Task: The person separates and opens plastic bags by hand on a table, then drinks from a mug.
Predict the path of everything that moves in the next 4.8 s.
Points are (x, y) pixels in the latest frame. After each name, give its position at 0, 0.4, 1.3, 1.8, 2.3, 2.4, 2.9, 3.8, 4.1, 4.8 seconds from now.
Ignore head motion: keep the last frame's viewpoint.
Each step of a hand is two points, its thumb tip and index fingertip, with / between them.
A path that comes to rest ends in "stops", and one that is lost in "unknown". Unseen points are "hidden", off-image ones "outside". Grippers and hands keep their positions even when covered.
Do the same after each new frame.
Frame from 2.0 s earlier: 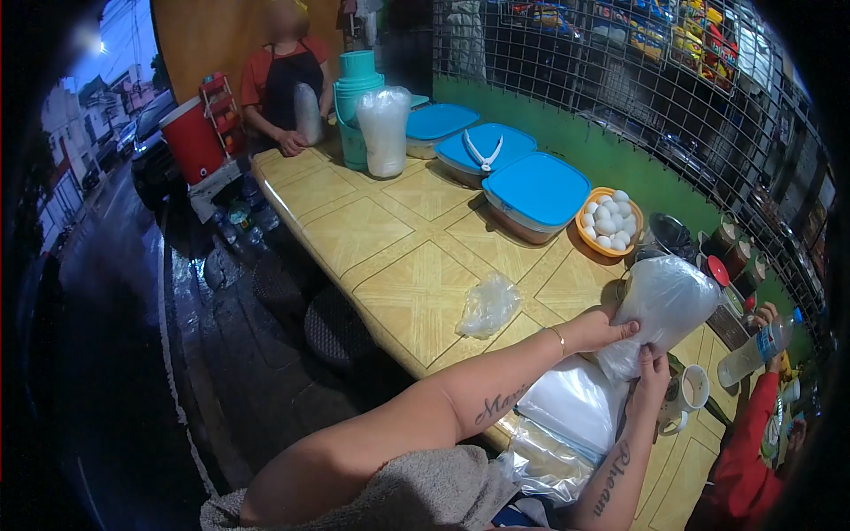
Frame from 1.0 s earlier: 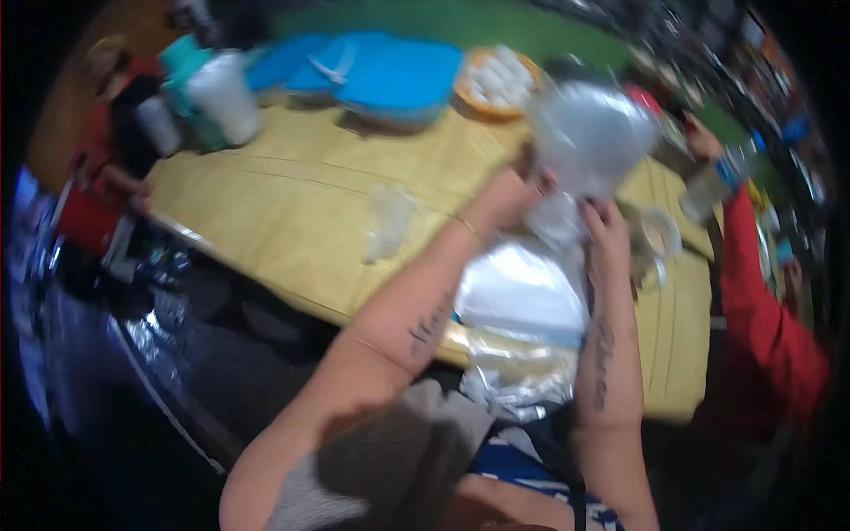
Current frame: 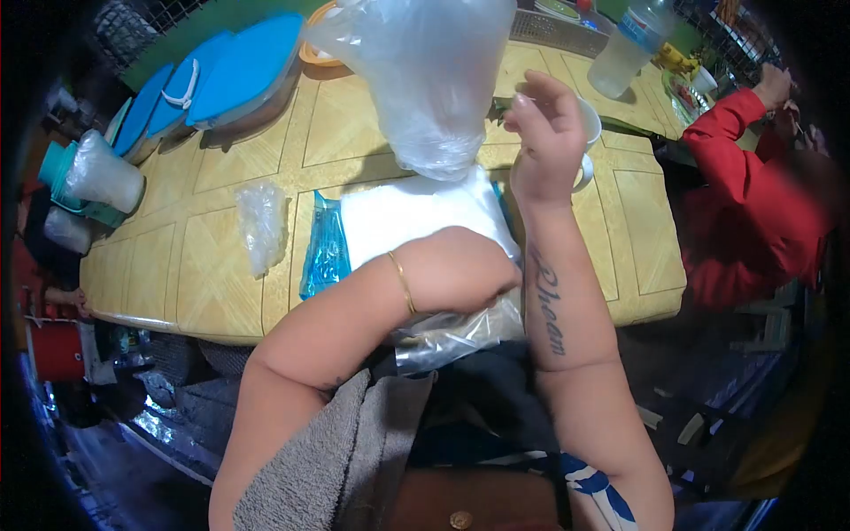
clear plastic bag: (458, 325) (415, 196) (367, 224) (396, 239) (386, 245) (390, 237) (355, 248) (316, 281) (354, 239) (316, 228)
left hand: (491, 292)/(492, 282) (442, 143)/(446, 152) (399, 131)/(384, 95) (418, 172)/(404, 131) (436, 186)/(439, 135) (431, 182)/(436, 137) (429, 162)/(428, 133) (422, 145)/(420, 143) (430, 142)/(430, 142) (379, 139)/(390, 146)
right hand: (518, 98)/(524, 77) (543, 148)/(483, 83) (488, 110)/(487, 103) (453, 140)/(462, 124) (460, 170)/(463, 130) (468, 151)/(476, 115) (450, 158)/(457, 112) (457, 145)/(465, 142) (466, 124)/(467, 124) (516, 115)/(506, 123)

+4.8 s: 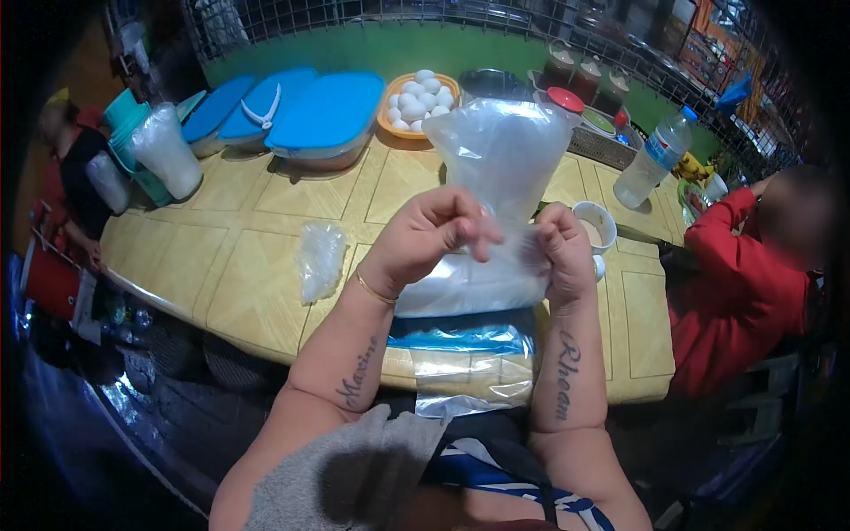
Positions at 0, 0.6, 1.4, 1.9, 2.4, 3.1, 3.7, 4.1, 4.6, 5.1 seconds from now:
clear plastic bag: (485, 272) (491, 175) (498, 176) (488, 191) (498, 150) stops
clear plastic bag: (473, 380) (473, 380) (473, 380) (473, 380) (482, 386) (499, 325) (475, 285) (474, 275) (476, 274) (482, 267)
left hand: (474, 226)/(472, 231) (398, 106)/(439, 78) (446, 201)/(460, 184) (455, 195)/(453, 189) (507, 371)/(505, 362) (512, 314)/(505, 313) (488, 233)/(488, 238) (411, 227)/(476, 200) (465, 220)/(461, 226) (453, 209)/(456, 221)
right hand: (558, 225)/(548, 228) (629, 156)/(623, 115) (523, 234)/(517, 208) (530, 229)/(530, 218) (540, 222)/(540, 218) (587, 236)/(556, 217) (533, 232)/(534, 231) (533, 226)/(540, 237) (537, 222)/(535, 227) (569, 246)/(538, 255)

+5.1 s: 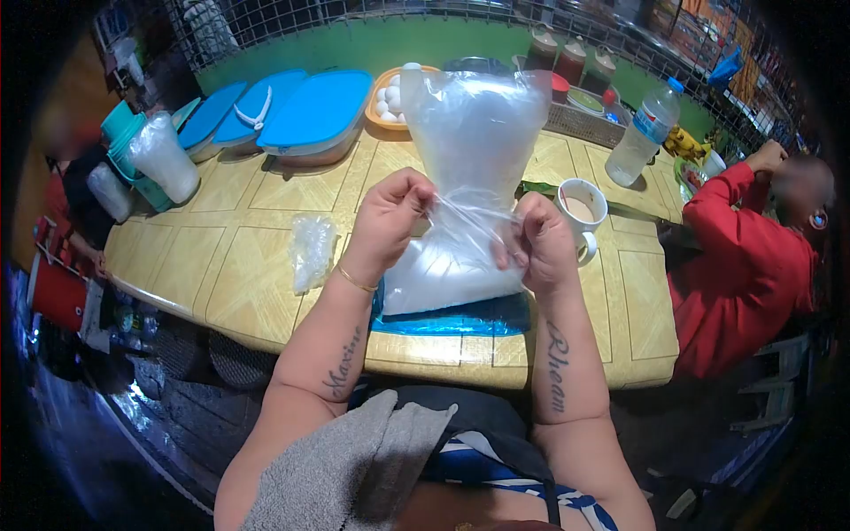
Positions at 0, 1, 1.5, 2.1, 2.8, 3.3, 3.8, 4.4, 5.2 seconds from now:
clear plastic bag: (465, 246) (475, 152) (474, 143) (464, 154) (451, 146) stops
left hand: (426, 186)/(432, 199) (398, 84)/(418, 55) (426, 174)/(439, 167) (435, 191)/(441, 175) (435, 193)/(439, 174) (436, 191)/(439, 176) (438, 192)/(441, 175) stops
right hand: (547, 215)/(517, 228) (573, 96)/(569, 72) (520, 194)/(525, 169) (503, 211)/(505, 193) (506, 206)/(505, 193) (506, 205)/(504, 194) (508, 204)/(506, 193) (508, 206)/(506, 195) (502, 208)/(506, 206)

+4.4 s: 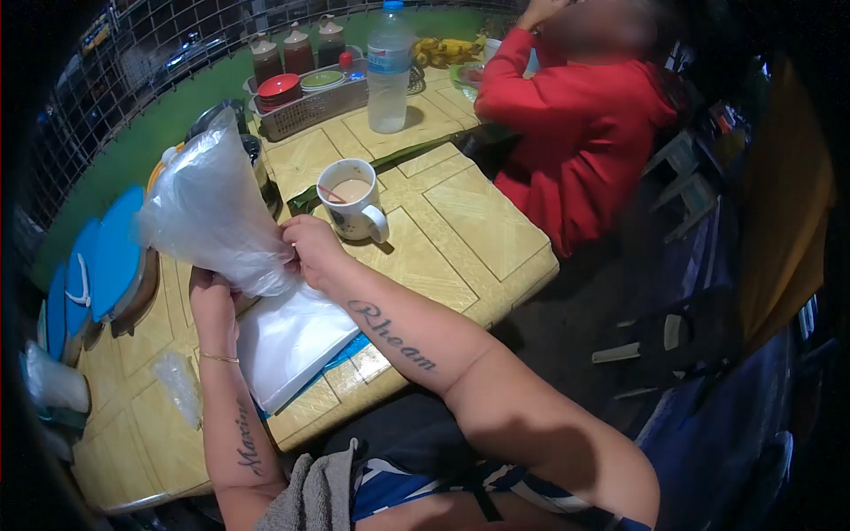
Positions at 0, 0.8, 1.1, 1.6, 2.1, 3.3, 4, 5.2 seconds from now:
left hand: (223, 268)/(219, 249) (228, 269)/(222, 248) (228, 272)/(220, 250) (236, 269)/(231, 246) (232, 270)/(226, 248) (233, 271)/(231, 249) (232, 279)/(231, 258) (233, 280)/(234, 265)
right hand: (284, 237)/(278, 227) (279, 243)/(281, 238) (277, 240)/(278, 230) outside/(250, 519) outside (260, 410)/(235, 401) (298, 321)/(287, 307) (308, 329)/(283, 304)

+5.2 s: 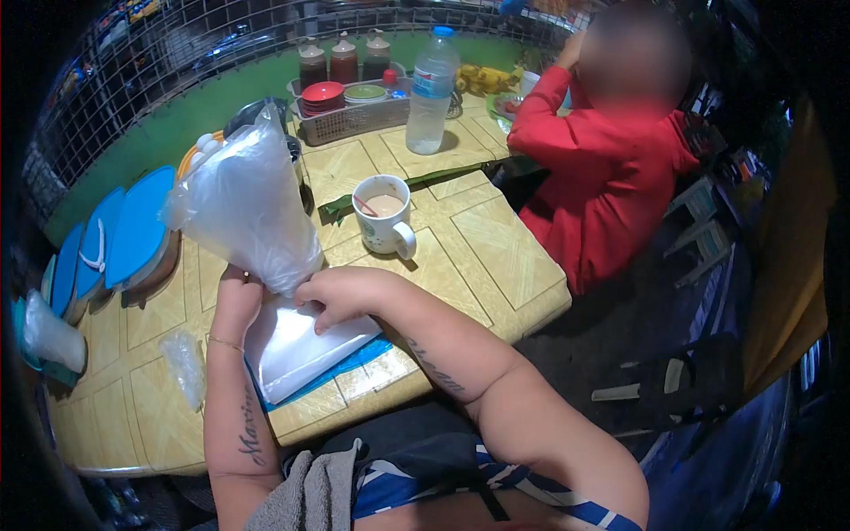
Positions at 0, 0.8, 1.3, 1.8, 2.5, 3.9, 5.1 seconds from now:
clear plastic bag: hidden hidden (273, 354) (301, 347) (310, 342) (327, 323) (202, 336)
left hand: (256, 273)/(259, 259) (258, 303)/(251, 297) (298, 338)/(291, 323) (304, 337)/(294, 324) (300, 330)/(285, 312) (299, 310)/(280, 292) (259, 310)/(264, 311)
right hand: (325, 331)/(303, 304) (331, 318)/(331, 304) (332, 315)/(330, 301) (339, 317)/(332, 305) (334, 321)/(329, 320) (307, 306)/(306, 287) (342, 246)/(327, 260)

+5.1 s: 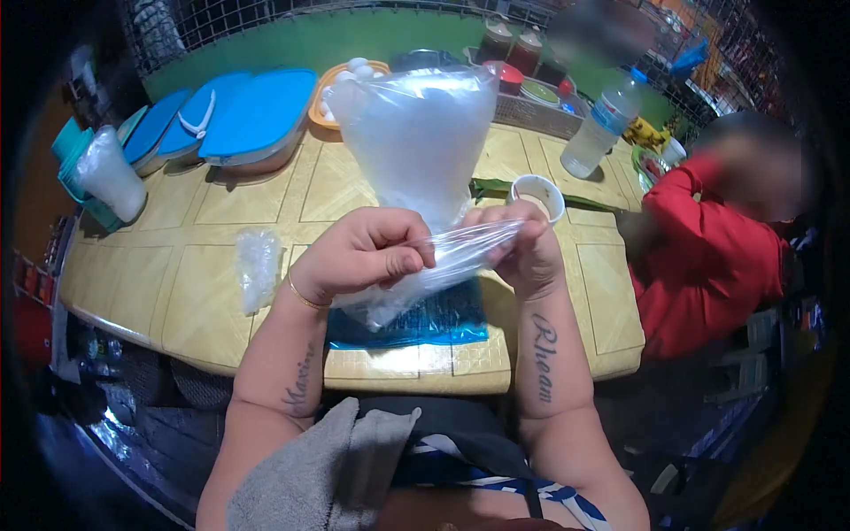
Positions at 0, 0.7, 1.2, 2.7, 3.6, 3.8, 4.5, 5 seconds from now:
clear plastic bag: (432, 268) (403, 153) (423, 144) stops
clear plastic bag: hidden hidden hidden (405, 299) (404, 300) (405, 305) (396, 321) (409, 293)
left hand: (417, 256)/(418, 257) (299, 83)/(318, 64) (355, 170)/(370, 162) (386, 266)/(369, 252) (422, 260)/(417, 209) (423, 252)/(424, 215) (412, 228)/(413, 223) (421, 243)/(424, 221)
right hand: (535, 235)/(502, 238) (529, 83)/(514, 47) (496, 185)/(484, 153) (442, 246)/(466, 245) (444, 259)/(449, 241) (449, 251)/(446, 231) (400, 314)/(394, 295) (426, 244)/(434, 237)

